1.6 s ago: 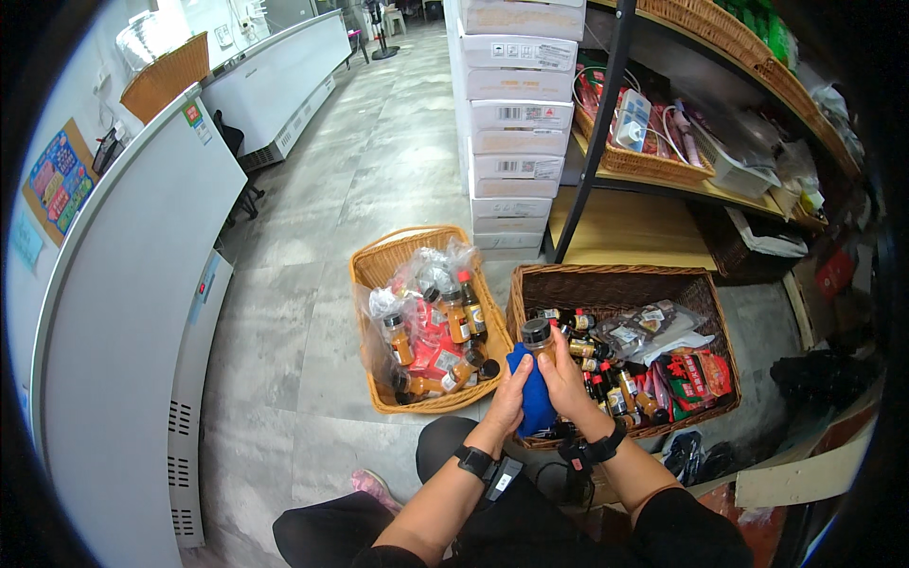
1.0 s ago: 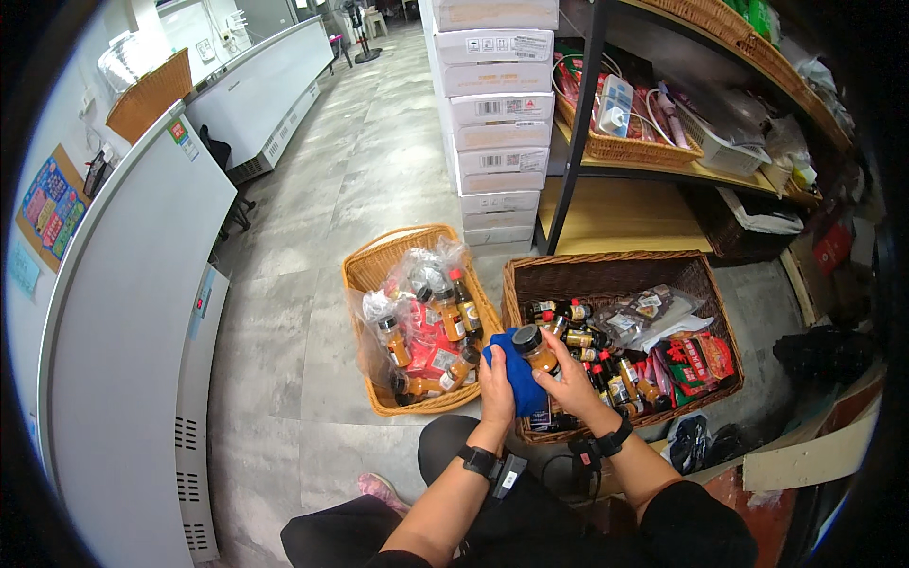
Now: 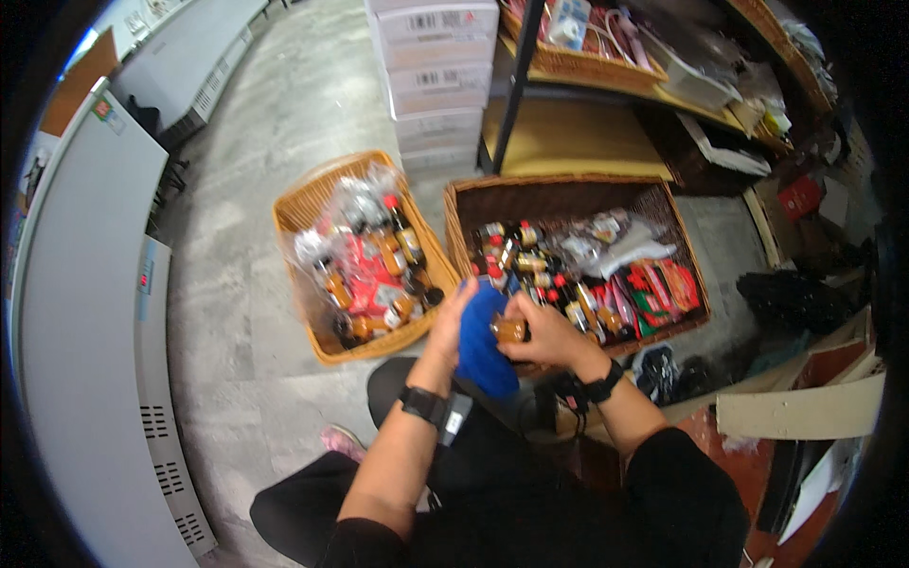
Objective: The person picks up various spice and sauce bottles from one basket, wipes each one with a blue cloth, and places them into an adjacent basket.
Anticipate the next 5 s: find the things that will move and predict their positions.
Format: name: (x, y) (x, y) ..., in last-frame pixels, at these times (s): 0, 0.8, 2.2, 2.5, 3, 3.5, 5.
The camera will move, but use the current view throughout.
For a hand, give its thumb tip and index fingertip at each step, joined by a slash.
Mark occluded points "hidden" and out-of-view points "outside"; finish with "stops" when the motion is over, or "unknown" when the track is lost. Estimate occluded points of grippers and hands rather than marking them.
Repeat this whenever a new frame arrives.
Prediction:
blue cloth: (484, 341) (468, 320) (478, 334) (480, 345) (475, 327) (416, 328) (438, 324)
black-capped orange spice jar: (507, 329) (499, 324) (477, 294) (469, 302) (447, 237) (385, 254) (379, 270)
left hand: (471, 280)/(485, 282) (444, 272)/(460, 272) (456, 274)/(489, 270) (475, 282)/(494, 275) (445, 278)/(470, 276) (369, 305)/(396, 288) (393, 292)/(426, 283)
right hand: (503, 349)/(513, 317) (502, 291)/(485, 302) (491, 288)/(483, 261) (483, 294)/(471, 252) (465, 221)/(464, 196) (388, 252)/(395, 229) (527, 300)/(539, 301)

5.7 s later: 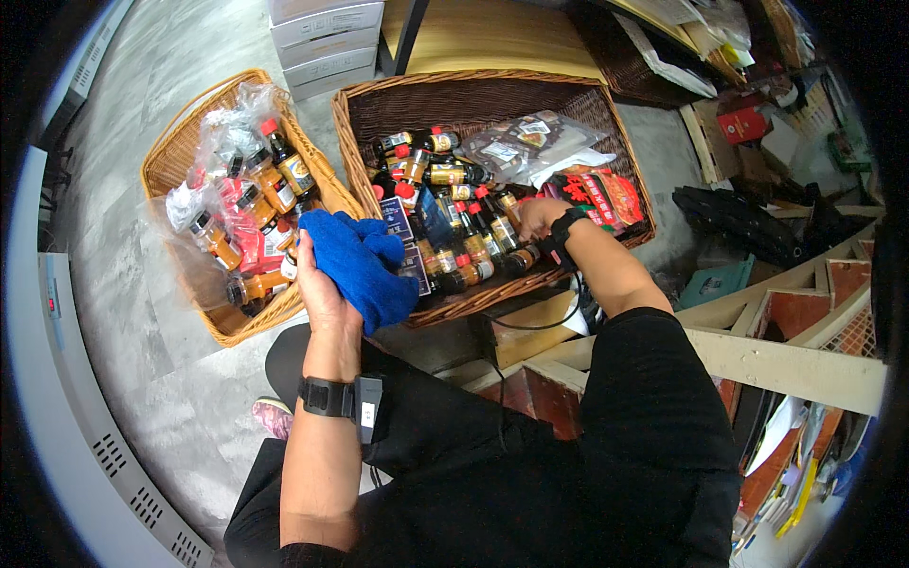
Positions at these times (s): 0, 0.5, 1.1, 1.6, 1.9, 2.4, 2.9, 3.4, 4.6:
blue cloth: (359, 266) (370, 263) (411, 247) (428, 279) (421, 270) (425, 290) (406, 271) (394, 270) (380, 259)
black-capped orange spice jar: hidden (530, 253) (508, 230) (458, 254) (467, 239) (436, 237) (423, 210) (411, 230) (394, 240)
left hand: (303, 229)/(342, 213) (315, 220)/(354, 205) (362, 202)/(403, 195) (410, 222)/(419, 215) (401, 221)/(403, 203) (399, 219)/(424, 217) (396, 221)/(398, 207) (379, 219)/(384, 205) (349, 212)/(346, 186)
right hand: (520, 243)/(530, 232) (516, 261)/(511, 252) (537, 206)/(519, 190) (485, 231)/(458, 186) (486, 205)/(475, 157) (461, 180)/(436, 134) (432, 167)/(412, 158) (407, 190)/(401, 170) (389, 237)/(390, 222)

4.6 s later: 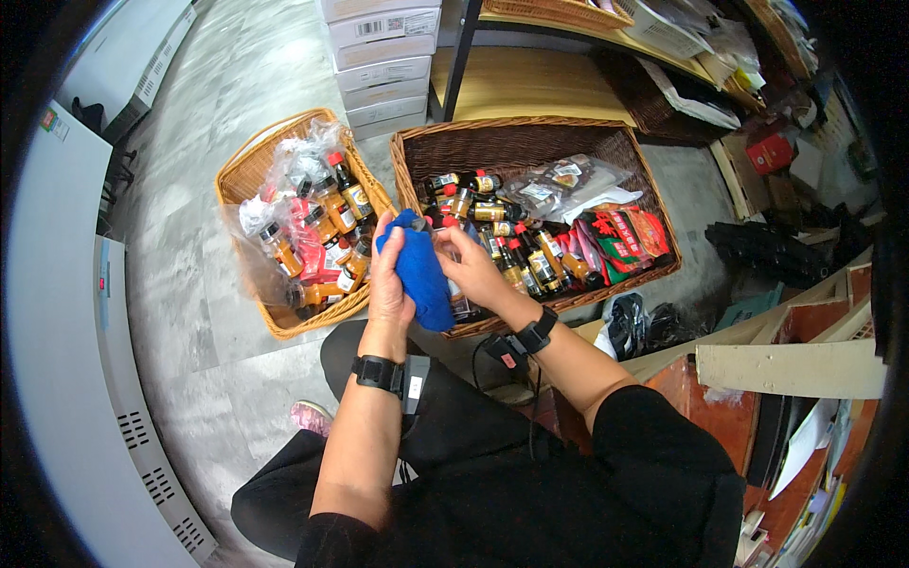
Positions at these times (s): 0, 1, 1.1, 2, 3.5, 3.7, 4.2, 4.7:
blue cloth: (420, 273) (429, 282) (429, 290) (417, 282) (346, 303) (349, 301) (382, 289) (392, 282)
black-capped orange spice jar: (432, 250) (450, 281) (455, 284) (429, 253) (311, 267) stops
left hand: (397, 229)/(395, 212) (419, 239)/(416, 239) (413, 239)/(416, 240) (398, 234)/(406, 228) (295, 286)/(307, 281) (300, 280)/(317, 273) (333, 260)/(355, 255) (352, 252)/(367, 250)
right hand: (429, 255)/(431, 244) (459, 296)/(442, 250) (468, 304)/(445, 259) (429, 268)/(434, 230) (322, 274)/(324, 249) (340, 235)/(341, 231) (472, 210)/(478, 207) (456, 206)/(463, 205)

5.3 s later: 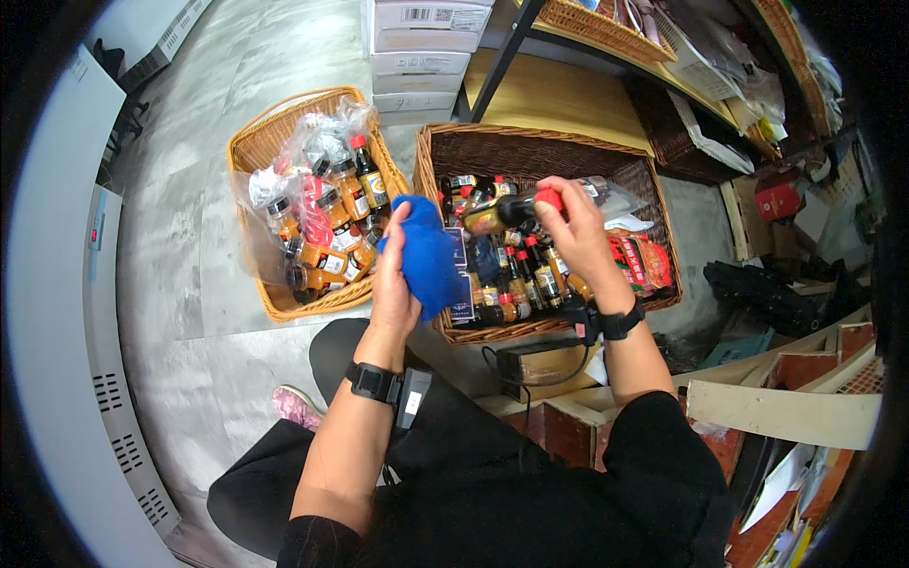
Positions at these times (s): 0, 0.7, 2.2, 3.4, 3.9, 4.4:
blue cloth: (428, 256) (465, 302) (435, 295) (424, 264) (426, 287) (413, 282)
red-capped dark sauce bottle: (508, 213) (487, 239) (436, 261) (447, 282) (463, 291) (453, 295)
left hand: (402, 224)/(416, 206) (426, 233)/(451, 237) (428, 232)/(440, 223) (427, 238)/(398, 214) (396, 228)/(415, 228) (382, 226)/(409, 219)
right hand: (533, 211)/(537, 191) (533, 204)/(522, 186) (439, 240)/(439, 212) (444, 306)/(458, 271) (462, 322)/(452, 277) (459, 314)/(434, 284)

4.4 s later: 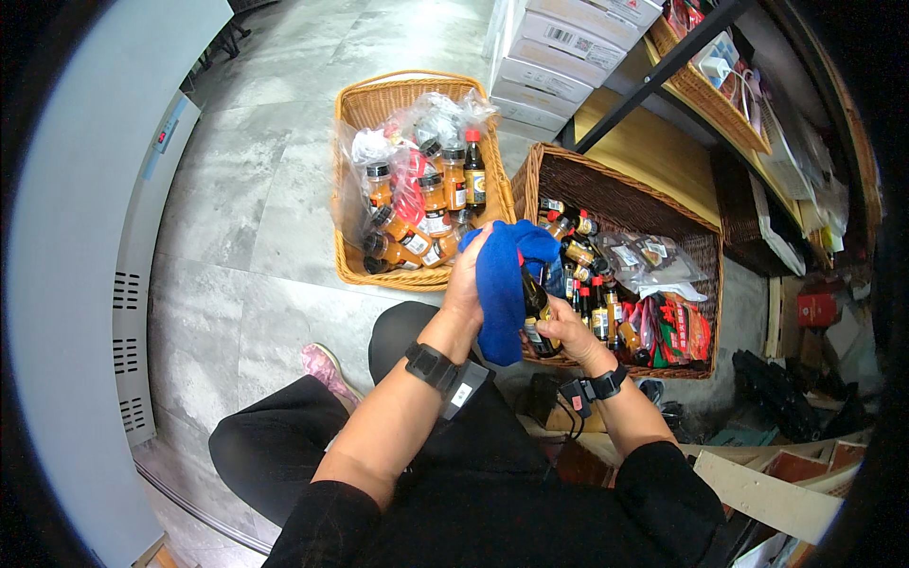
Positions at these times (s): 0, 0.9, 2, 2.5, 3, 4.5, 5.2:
blue cloth: (503, 285) (523, 286) (460, 265) (462, 263) (484, 270) (517, 286) (511, 279)
red-capped dark sauce bottle: (535, 310) (527, 203) (405, 146) (430, 158) stops
left hand: (491, 224)/(517, 226) (518, 239)/(533, 244) (423, 233)/(448, 230) (431, 226)/(464, 230) (455, 222)/(485, 232) (533, 251)/(530, 256) (523, 242)/(517, 221)
right hand: (534, 328)/(514, 293) (544, 197)/(552, 164) (412, 143)/(409, 136) (472, 136)/(467, 133) (558, 256)/(561, 250) (523, 316)/(536, 283) (520, 268)/(523, 269)

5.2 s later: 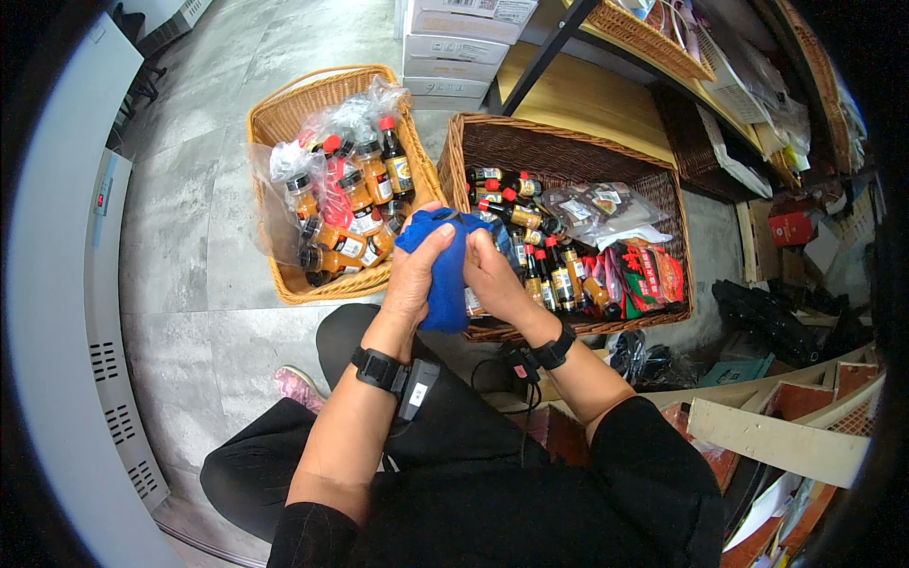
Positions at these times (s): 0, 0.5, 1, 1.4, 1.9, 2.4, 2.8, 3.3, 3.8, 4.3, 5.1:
blue cloth: (445, 267) (445, 270) (440, 276) (449, 281) (457, 282) (449, 283) (447, 278) (404, 271) (406, 271) (429, 268) (436, 267)
black-capped orange spice jar: (467, 278) (464, 239) (448, 240) (449, 236) (468, 249) (457, 220) (435, 195) (396, 180) (402, 195) (419, 187) (419, 187)
left hand: (447, 226)/(441, 205) (441, 227)/(448, 217) (427, 214)/(438, 216) (442, 222)/(465, 224) (472, 243)/(484, 234) (443, 221)/(463, 222) (429, 224)/(444, 226) (369, 231)/(383, 228) (372, 228)/(390, 227) (407, 228)/(416, 226) (420, 233)/(431, 233)
right hand: (454, 253)/(460, 251) (491, 223)/(463, 244) (473, 231)/(465, 244) (481, 225)/(488, 190) (472, 197)/(468, 181) (464, 222)/(497, 161) (438, 192)/(459, 143) (383, 177)/(390, 149) (387, 186)/(392, 161) (556, 214)/(559, 217) (528, 230)/(526, 215)

